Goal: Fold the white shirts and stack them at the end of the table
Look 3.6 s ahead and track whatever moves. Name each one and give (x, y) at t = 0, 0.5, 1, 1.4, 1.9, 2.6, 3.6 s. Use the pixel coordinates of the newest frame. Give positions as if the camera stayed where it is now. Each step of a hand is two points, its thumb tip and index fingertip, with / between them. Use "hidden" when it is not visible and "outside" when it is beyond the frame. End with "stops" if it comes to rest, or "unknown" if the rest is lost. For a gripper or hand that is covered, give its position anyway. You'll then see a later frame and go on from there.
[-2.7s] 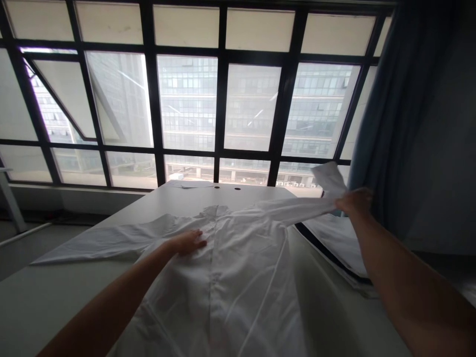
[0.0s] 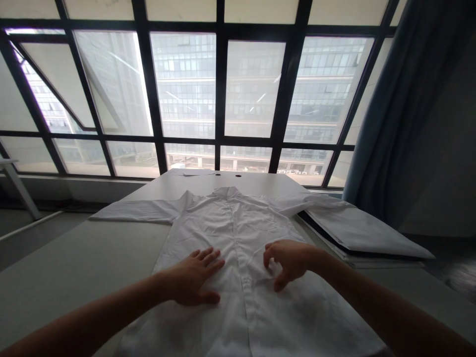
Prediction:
white long-sleeved button-up shirt: (239, 252) (235, 259) stops
left hand: (220, 299)/(227, 263) (227, 226)/(225, 228) (229, 236)/(228, 234) (234, 229)/(227, 234) (234, 229)/(229, 235) (236, 224)/(228, 236) (230, 228)/(226, 233)
right hand: (279, 293)/(268, 271) (228, 227)/(238, 235) (234, 232)/(235, 233) stops

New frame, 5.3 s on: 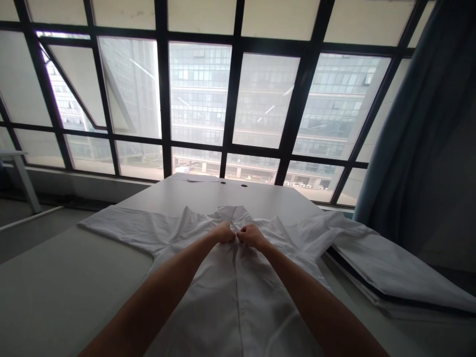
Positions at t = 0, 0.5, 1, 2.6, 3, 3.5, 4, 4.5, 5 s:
white long-sleeved button-up shirt: (237, 290) (238, 290) (237, 291) (236, 301) (233, 286) (237, 297) stops
right hand: (238, 236)/(239, 241) (238, 235)/(237, 239) (237, 236)/(237, 240) (241, 234)/(244, 236) (238, 221)/(231, 209) (244, 236)/(240, 235) (245, 233)/(245, 240) (245, 237)/(244, 238) (249, 223)/(251, 217)

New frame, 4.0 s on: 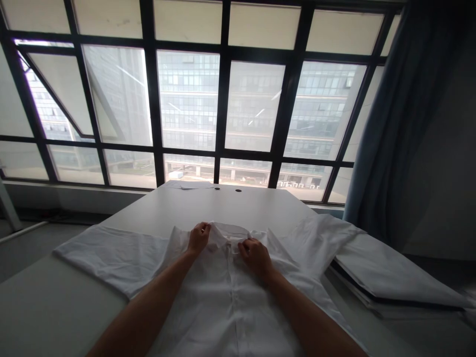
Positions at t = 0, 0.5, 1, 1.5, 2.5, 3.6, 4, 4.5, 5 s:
white long-sleeved button-up shirt: (233, 309) (233, 311) (233, 310) (234, 306) (233, 305) (233, 300) (234, 306) (230, 296) (232, 306)
left hand: (209, 224)/(211, 228) (213, 223)/(210, 234) (215, 230)/(212, 238) (215, 240)/(218, 240) (220, 228)/(215, 236) (221, 242)/(222, 230) (220, 239)/(224, 236) (213, 231)/(215, 229) (223, 238)/(219, 243)
right hand: (240, 243)/(240, 250) (240, 246)/(239, 248) (244, 231)/(246, 224) (241, 237)/(239, 229) (240, 230)/(237, 235) (223, 244)/(226, 240) (230, 239)/(227, 241) (228, 240)/(233, 240) (243, 230)/(241, 223)

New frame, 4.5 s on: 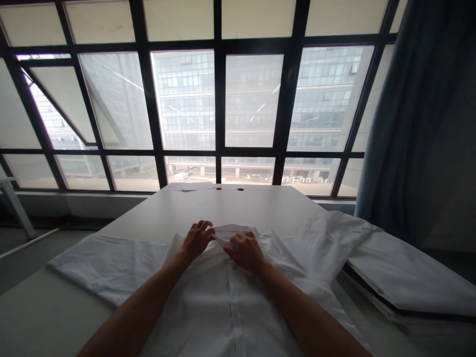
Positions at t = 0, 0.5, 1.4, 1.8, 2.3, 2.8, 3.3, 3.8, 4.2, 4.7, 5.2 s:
white long-sleeved button-up shirt: (231, 310) (232, 322) (234, 317) (235, 317) (231, 316) (232, 316) (233, 317) (234, 323) (233, 322) (233, 323) (232, 319)
left hand: (211, 237)/(214, 235) (221, 245)/(217, 251) (216, 247)/(221, 248) (211, 240)/(213, 242) (242, 246)/(243, 243) (240, 244)/(245, 248) (245, 245)/(241, 242) (241, 252)/(241, 254) (236, 240)/(235, 241) (222, 241)/(220, 245) (218, 225)/(213, 235)
right hand: (227, 247)/(232, 247) (242, 235)/(241, 227) (244, 242)/(254, 251) (247, 240)/(255, 243) (249, 234)/(251, 227) (251, 237)/(251, 228) (250, 232)/(250, 227) (258, 226)/(255, 224) (253, 239)/(249, 235) (254, 241)/(251, 243) (251, 229)/(253, 237)

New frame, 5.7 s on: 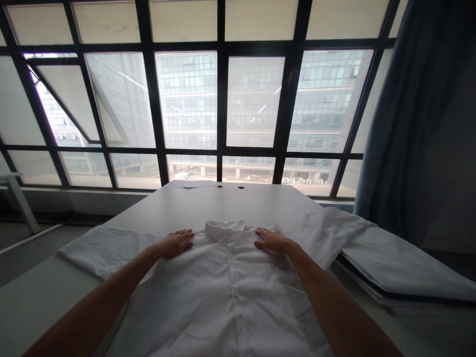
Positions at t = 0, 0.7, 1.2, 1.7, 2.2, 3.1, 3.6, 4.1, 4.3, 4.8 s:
white long-sleeved button-up shirt: (234, 301) (232, 283) (234, 281) (234, 287) (234, 286) (229, 275) (229, 292) (229, 302) (228, 309) (225, 310)
left hand: (193, 242)/(194, 233) (219, 231)/(223, 229) (212, 220)/(209, 214) (176, 227)/(169, 231) (181, 238)/(179, 227) (163, 222)/(159, 221) (126, 239)/(110, 242) unknown
right hand: (256, 246)/(253, 235) (236, 237)/(230, 228) (248, 219)/(247, 212) (279, 228)/(281, 227) (252, 243)/(255, 233) (253, 238)/(254, 233) (250, 275)/(249, 261) (252, 277)/(251, 263) (253, 272)/(250, 262) (257, 261)/(265, 235)

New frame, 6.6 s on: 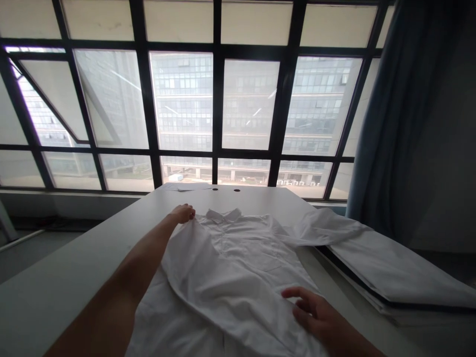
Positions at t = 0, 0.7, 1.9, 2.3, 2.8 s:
white long-sleeved button-up shirt: (227, 282) (227, 292) (224, 288) (223, 294) (223, 292)
left hand: (191, 218)/(193, 219) (189, 247)/(189, 236) (204, 231)/(200, 224) (175, 237)/(174, 229) (166, 243)/(166, 235)
right hand: (289, 310)/(281, 300) (274, 354)/(259, 315) outside/(225, 314) outside/(225, 322) (326, 214)/(321, 220)

